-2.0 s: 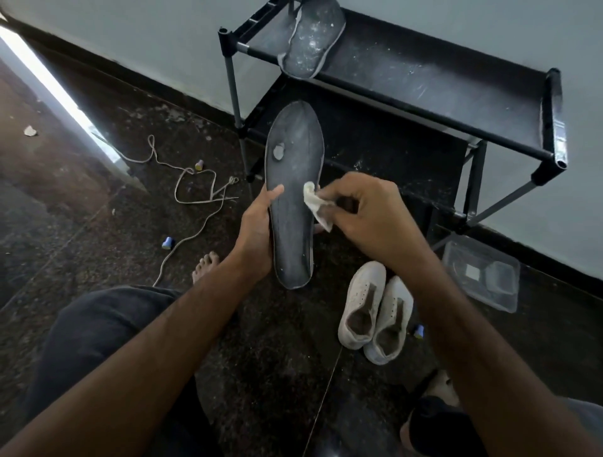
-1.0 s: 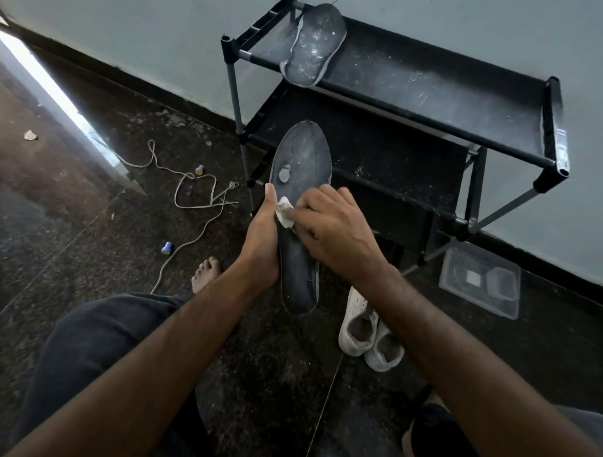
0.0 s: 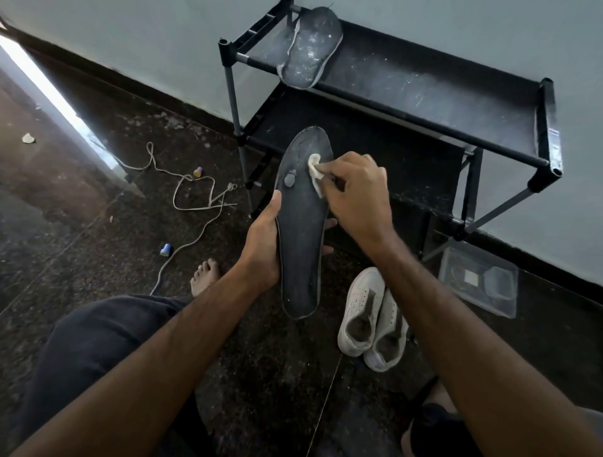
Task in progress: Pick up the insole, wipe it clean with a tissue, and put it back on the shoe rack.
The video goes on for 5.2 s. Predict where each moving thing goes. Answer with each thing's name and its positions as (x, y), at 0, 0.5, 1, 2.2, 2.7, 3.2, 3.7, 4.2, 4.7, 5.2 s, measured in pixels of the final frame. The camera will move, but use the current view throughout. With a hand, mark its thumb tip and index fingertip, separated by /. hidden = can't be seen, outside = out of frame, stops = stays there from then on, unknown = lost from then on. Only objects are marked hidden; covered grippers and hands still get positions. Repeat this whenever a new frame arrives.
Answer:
dark grey insole with a pale patch: (301, 221) (297, 260) (296, 265) (293, 266) (293, 265) (290, 262) (291, 263) (293, 259) (290, 241) (289, 239)
crumpled white tissue: (316, 172) (283, 212) (283, 204) (287, 184) (312, 178) (341, 149) (342, 167) (318, 199) (273, 234) (279, 231)
left hand: (280, 192)/(314, 201) (276, 188)/(317, 209) (272, 188)/(316, 207) (279, 188)/(317, 210) (277, 188)/(319, 216) (271, 186)/(315, 210) (271, 187)/(312, 211) (272, 185)/(309, 208) (268, 187)/(304, 206) (268, 187)/(304, 203)
right hand: (323, 172)/(320, 164) (293, 216)/(290, 217) (292, 206)/(285, 205) (296, 194)/(296, 188) (325, 177)/(312, 169) (345, 155)/(345, 153) (352, 168)/(349, 169) (327, 203)/(326, 206) (282, 245)/(276, 245) (286, 239)/(286, 244)

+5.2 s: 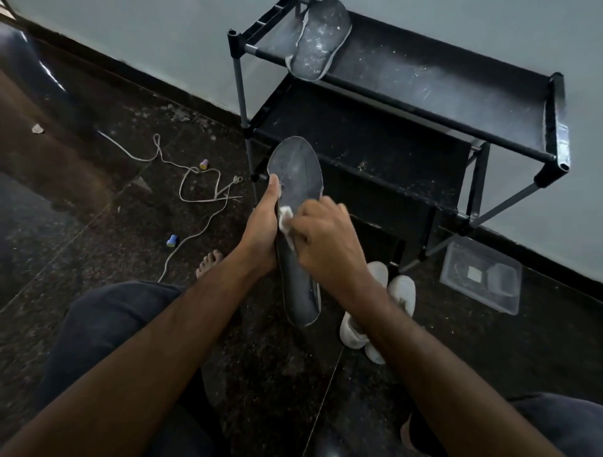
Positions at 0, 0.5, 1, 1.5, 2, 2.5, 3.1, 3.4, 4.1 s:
dark grey insole with a pale patch: (295, 230) (309, 214) (306, 203) (297, 182) (299, 178) (296, 174) (307, 175) (304, 171) (260, 50)
crumpled white tissue: (285, 221) (312, 177) (309, 236) (281, 222) (303, 192) (328, 285) (350, 180) (303, 176) (353, 61)
left hand: (276, 178)/(310, 195) (295, 177)/(333, 188) (289, 174)/(327, 191) (273, 175)/(315, 195) (275, 170)/(318, 182) (275, 172)/(312, 176) (286, 176)/(320, 183) (281, 172)/(319, 178) (247, 37)/(250, 34)
right hand: (293, 229)/(292, 234) (322, 181)/(317, 178) (317, 241)/(312, 239) (291, 229)/(287, 226) (313, 196)/(307, 188) (340, 283)/(332, 283) (358, 184)/(360, 190) (311, 188)/(315, 188) (355, 68)/(354, 65)

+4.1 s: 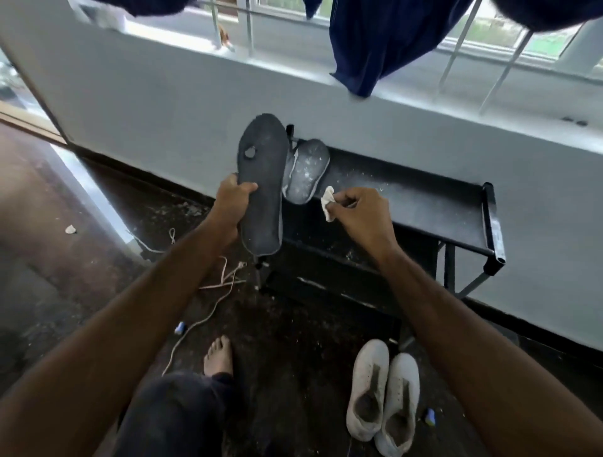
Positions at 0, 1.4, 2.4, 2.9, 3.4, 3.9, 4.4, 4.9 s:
dark grey insole with a pale patch: (263, 184) (278, 160) stops
dark grey insole with white specks: (306, 172) (306, 172) (315, 176) (324, 271) (321, 317) (300, 306) (292, 326) (293, 343)
crumpled white tissue: (328, 203) (335, 175) (343, 176) (364, 273) (365, 325) (335, 314) (327, 342) (324, 293)
left hand: (255, 187)/(257, 182) (298, 164)/(293, 166) (302, 170)/(297, 175) (309, 265)/(299, 271) (303, 313)/(311, 320) (292, 302)/(307, 293) (242, 280)/(293, 276) (257, 292)/(302, 301)
right hand: (330, 206)/(329, 206) (336, 183)/(335, 180) (344, 186)/(338, 180) (367, 278)/(361, 276) (369, 330)/(362, 327) (339, 315)/(335, 316) (332, 345)/(330, 347) (334, 296)/(323, 287)

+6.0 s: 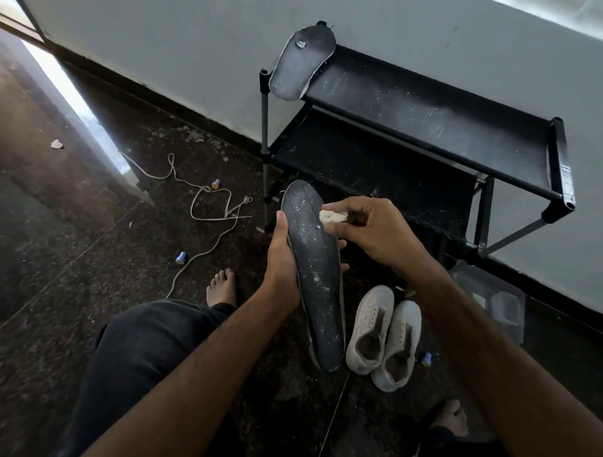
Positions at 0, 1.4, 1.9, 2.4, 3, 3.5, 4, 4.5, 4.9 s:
crumpled white tissue: (332, 218) (316, 219) (338, 194) (311, 210) (306, 217) (323, 194) (319, 187) (303, 211) (303, 208)
left hand: (280, 214)/(328, 225) (276, 217)/(322, 234) (274, 216)/(321, 234) (277, 217)/(320, 228) (277, 217)/(318, 228) (278, 219)/(323, 233) (277, 220)/(323, 236) stops
right hand: (327, 224)/(323, 209) (314, 221)/(317, 226) (340, 195)/(338, 196) (315, 208)/(314, 205) (307, 218)/(309, 219) (324, 201)/(325, 207) (324, 184)/(326, 183) (307, 210)/(308, 205) (308, 207)/(308, 201)

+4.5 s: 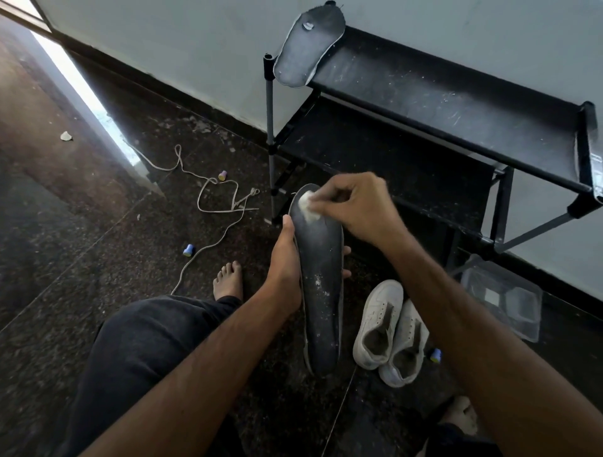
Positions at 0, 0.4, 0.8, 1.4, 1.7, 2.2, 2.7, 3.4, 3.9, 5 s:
dark grey insole with white specks: (320, 277) (321, 277) (321, 276) (321, 277) (322, 276) (320, 277) (319, 277) (321, 273) (321, 272) (316, 256)
crumpled white tissue: (308, 205) (309, 202) (308, 200) (334, 196) (306, 227) (306, 230) (316, 229) (352, 177) (330, 193) (320, 222)
left hand: (286, 217)/(332, 231) (288, 216)/(333, 232) (290, 214)/(333, 231) (290, 214)/(336, 233) (289, 215)/(331, 230) (292, 215)/(333, 230) (294, 216)/(333, 235) (293, 211)/(331, 231) (296, 210)/(333, 227) (287, 203)/(327, 218)
right hand: (312, 204)/(313, 199) (313, 201)/(314, 194) (312, 198)/(314, 191) (337, 198)/(335, 205) (310, 227)/(310, 222) (311, 231)/(310, 230) (320, 225)/(319, 226) (359, 175)/(358, 172) (336, 190)/(334, 178) (325, 222)/(326, 219)

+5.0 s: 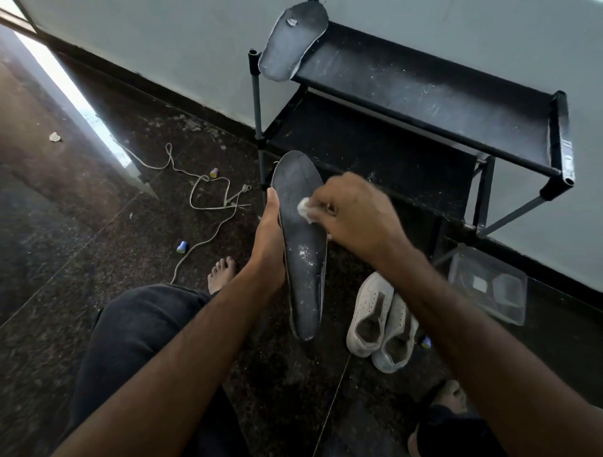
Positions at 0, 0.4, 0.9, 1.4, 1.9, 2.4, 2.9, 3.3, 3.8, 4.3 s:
dark grey insole with white specks: (303, 243) (301, 228) (298, 211) (300, 210) (301, 208) (303, 207) (306, 214) (313, 194) (305, 193) (306, 189)
crumpled white tissue: (305, 209) (325, 189) (293, 218) (300, 184) (303, 192) (304, 165) (308, 167) (308, 152) (314, 162) (304, 186)
left hand: (274, 192)/(313, 206) (266, 174)/(308, 184) (262, 172)/(295, 170) (266, 168)/(300, 168) (265, 158)/(308, 169) (267, 156)/(310, 168) (274, 159)/(316, 172) (292, 157)/(331, 171) (281, 157)/(321, 173) (283, 159)/(318, 176)
right hand: (310, 209)/(311, 206) (328, 184)/(325, 180) (299, 215)/(296, 213) (303, 181)/(301, 178) (305, 188)/(300, 185) (307, 159)/(307, 156) (310, 164)/(307, 161) (309, 145)/(310, 142) (317, 156)/(316, 156) (309, 187)/(307, 190)

